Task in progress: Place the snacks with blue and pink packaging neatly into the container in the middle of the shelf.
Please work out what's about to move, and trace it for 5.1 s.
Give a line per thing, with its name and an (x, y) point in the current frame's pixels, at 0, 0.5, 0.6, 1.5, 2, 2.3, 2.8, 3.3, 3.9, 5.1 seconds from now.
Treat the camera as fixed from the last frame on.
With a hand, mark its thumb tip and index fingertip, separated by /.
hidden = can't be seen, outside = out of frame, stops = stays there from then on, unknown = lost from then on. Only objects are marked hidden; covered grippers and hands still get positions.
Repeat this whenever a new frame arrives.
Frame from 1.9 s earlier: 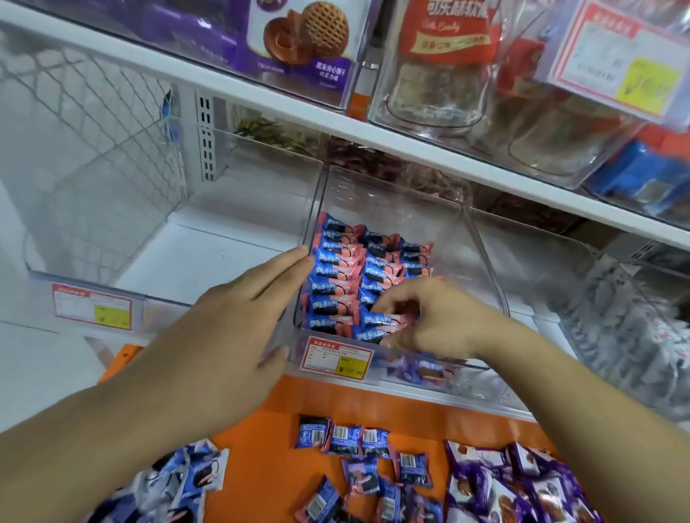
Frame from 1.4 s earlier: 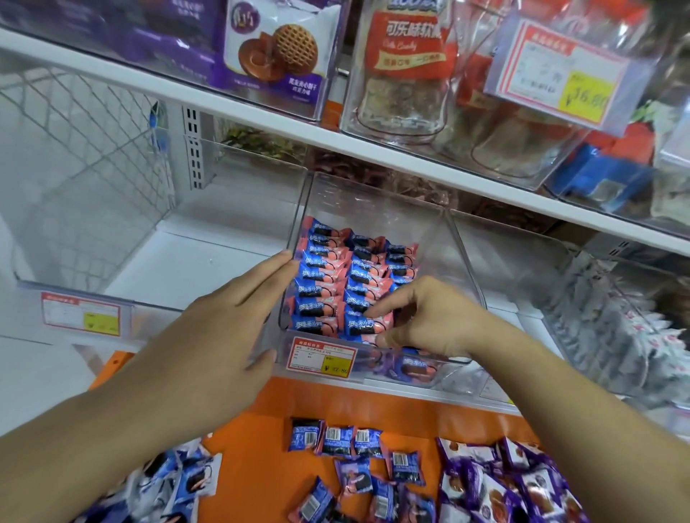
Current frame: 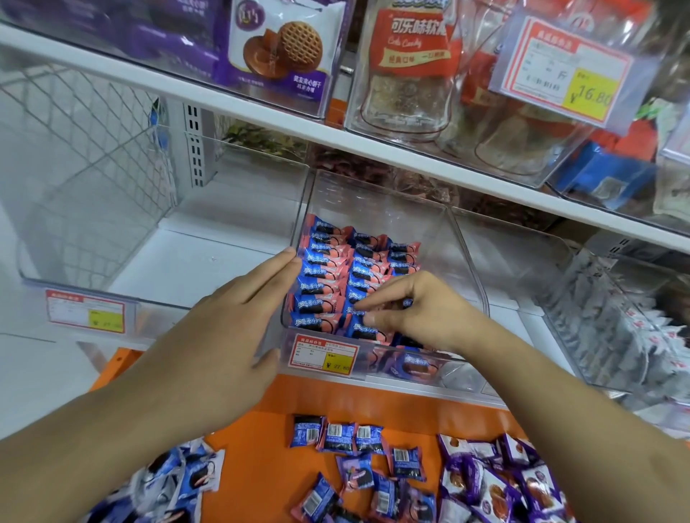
blue and pink cookie packet: (356, 471) (356, 471) (356, 471) (356, 471) (353, 482) (359, 469) (402, 499) (397, 362) (312, 322) hidden
blue and pink cookie packet: hidden hidden hidden hidden outside (307, 477) (308, 437) (297, 351) (240, 307) (322, 335)
left hand: (291, 337)/(299, 242) (284, 336)/(298, 239) (283, 336)/(298, 239) outside/(318, 503) outside (311, 471)/(318, 470) outside/(362, 465) (330, 376)/(331, 347) (269, 313)/(253, 297) (317, 341)/(318, 312)
right hand: (364, 318)/(357, 305) (388, 339)/(354, 318) (390, 338)/(353, 319) outside/(364, 490) (356, 500)/(355, 458) (353, 499)/(359, 458) outside/(387, 424) (408, 376)/(433, 340) (337, 330)/(325, 320) (332, 353)/(330, 310)

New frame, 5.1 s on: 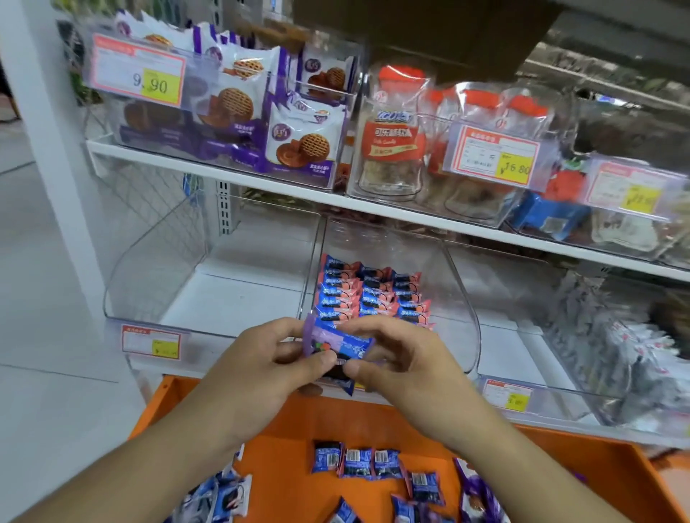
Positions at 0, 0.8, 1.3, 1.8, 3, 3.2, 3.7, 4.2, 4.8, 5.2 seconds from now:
blue and pink cookie packet: (337, 350) (351, 330) (350, 249) (340, 255) stops
blue and pink cookie packet: (344, 512) (344, 512) (344, 512) (344, 512) (344, 512) outside (353, 487) (402, 431) (386, 391) (385, 416)
blue and pink cookie packet: hidden hidden hidden hidden outside outside (308, 495) (336, 428) (318, 378) (315, 391)
left hand: (335, 353)/(334, 332) (334, 347)/(337, 316) (310, 346)/(318, 286) (311, 344)/(319, 283) outside outside (315, 497)/(310, 477) (353, 443)/(361, 421) (354, 395)/(356, 376) (339, 404)/(339, 383)
right hand: (346, 363)/(343, 329) (368, 342)/(375, 321) (359, 251)/(356, 249) (349, 254)/(342, 245) outside/(342, 498) (350, 519)/(334, 492) (356, 494)/(363, 475) (408, 450)/(415, 412) (387, 434)/(400, 405) (397, 433)/(406, 393)

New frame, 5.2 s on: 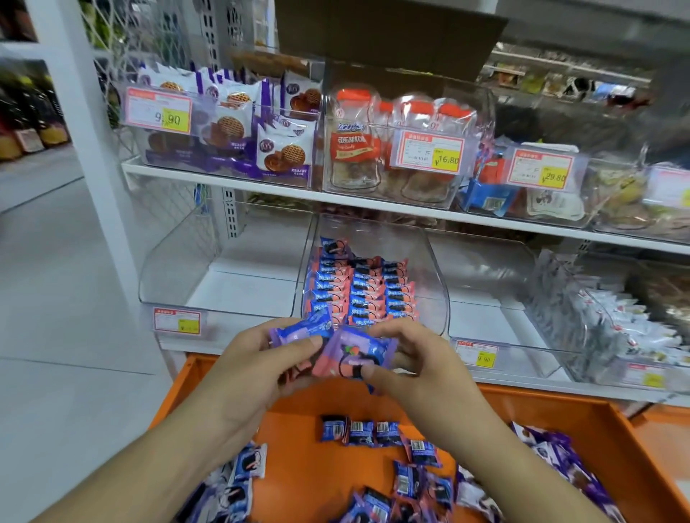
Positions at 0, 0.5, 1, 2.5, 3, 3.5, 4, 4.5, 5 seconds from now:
blue and pink cookie packet: (355, 354) (359, 365) (373, 355) (363, 250) (370, 252) stops
blue and pink cookie packet: (301, 339) (303, 343) (321, 350) (301, 301) (322, 305) (390, 272) (397, 250) stops
left hand: (318, 345)/(321, 334) (318, 323)/(316, 346) (320, 359)/(321, 338) (303, 314)/(297, 285) (323, 314)/(321, 292) (388, 281)/(386, 265) (401, 254)/(398, 243) (395, 252)/(396, 238) (402, 256)/(408, 240)
right hand: (362, 364)/(367, 333) (368, 367)/(374, 346) (378, 358)/(384, 336) (377, 255)/(365, 245) (429, 296)/(432, 265) (440, 300)/(439, 269) (445, 298)/(448, 262) stops

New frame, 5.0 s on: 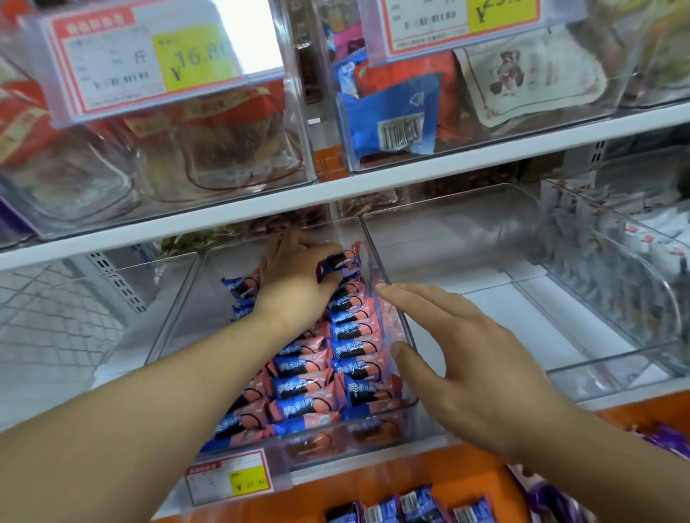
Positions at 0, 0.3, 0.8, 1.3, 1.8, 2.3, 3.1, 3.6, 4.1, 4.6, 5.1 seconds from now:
blue and pink cookie packet: outside outside outside (458, 514) outside outside outside (226, 512) (239, 291) (249, 298) (248, 301)
blue and pink cookie packet: hidden hidden outside outside outside outside outside outside (43, 486) (25, 478) (105, 470)
left hand: (339, 269)/(341, 244) (351, 368)/(356, 333) outside outside outside outside outside outside outside/(39, 473) (38, 501)/(20, 444) outside/(55, 428)
right hand: (393, 345)/(379, 273) (404, 349)/(390, 282) outside outside/(445, 489) outside outside outside outside (240, 305)/(230, 292) (244, 313)/(243, 284) (153, 468)/(118, 436)

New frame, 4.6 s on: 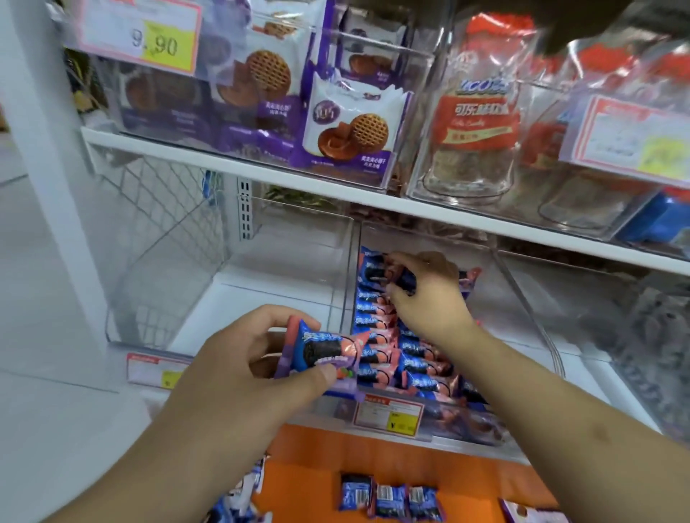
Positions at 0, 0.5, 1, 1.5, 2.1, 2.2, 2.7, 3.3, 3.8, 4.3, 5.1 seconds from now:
blue and pink cookie packet: (323, 354) (387, 370) (419, 276) (421, 281) stops
blue and pink cookie packet: (356, 492) (356, 492) (356, 492) (356, 492) (356, 492) (356, 492) (363, 497) outside outside (409, 450) (434, 501)
blue and pink cookie packet: (424, 502) (424, 502) (424, 502) (424, 502) (424, 502) (424, 502) (419, 503) outside outside (536, 466) (580, 507)
left hand: (341, 374)/(324, 328) (407, 423)/(403, 334) unknown
right hand: (389, 287)/(390, 262) (406, 385)/(407, 354) (429, 279)/(425, 267) (430, 288)/(427, 260) outside outside/(453, 517) outside/(419, 494) outside outside (560, 469)/(520, 458) (621, 515)/(550, 455)

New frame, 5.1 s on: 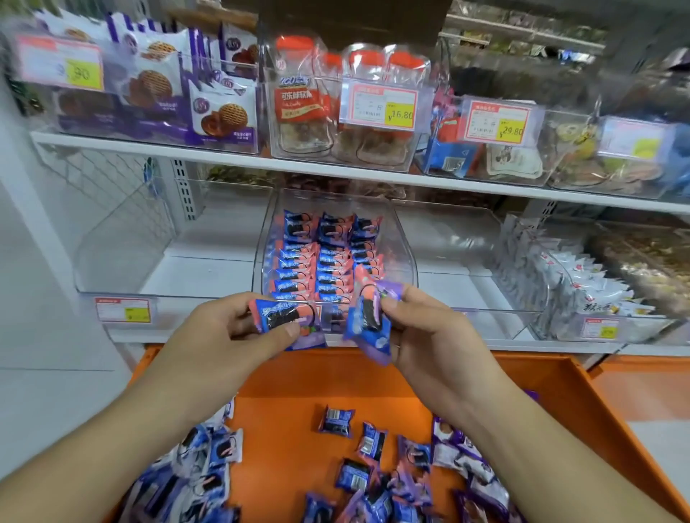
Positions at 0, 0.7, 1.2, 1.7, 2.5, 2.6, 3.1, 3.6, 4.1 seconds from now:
blue and pink cookie packet: (287, 321) (301, 308) (362, 230) (365, 228) (368, 233) stops
blue and pink cookie packet: (372, 316) (376, 298) (415, 264) (414, 270) (385, 253) (376, 244) (363, 239) (368, 248) (368, 248)
left hand: (295, 323)/(296, 316) (311, 326)/(301, 285) (376, 236)/(364, 227) (371, 235)/(368, 223) (377, 264)/(379, 242) (372, 252)/(372, 230) (365, 245)/(358, 228) (369, 289)/(372, 272) (312, 477)/(312, 463)
right hand: (378, 307)/(364, 297) (382, 311)/(383, 283) (413, 276)/(424, 249) (411, 283)/(422, 253) (403, 279)/(412, 235) (408, 284)/(412, 239) (409, 292)/(414, 245) (409, 305)/(405, 271) (370, 416)/(360, 391)

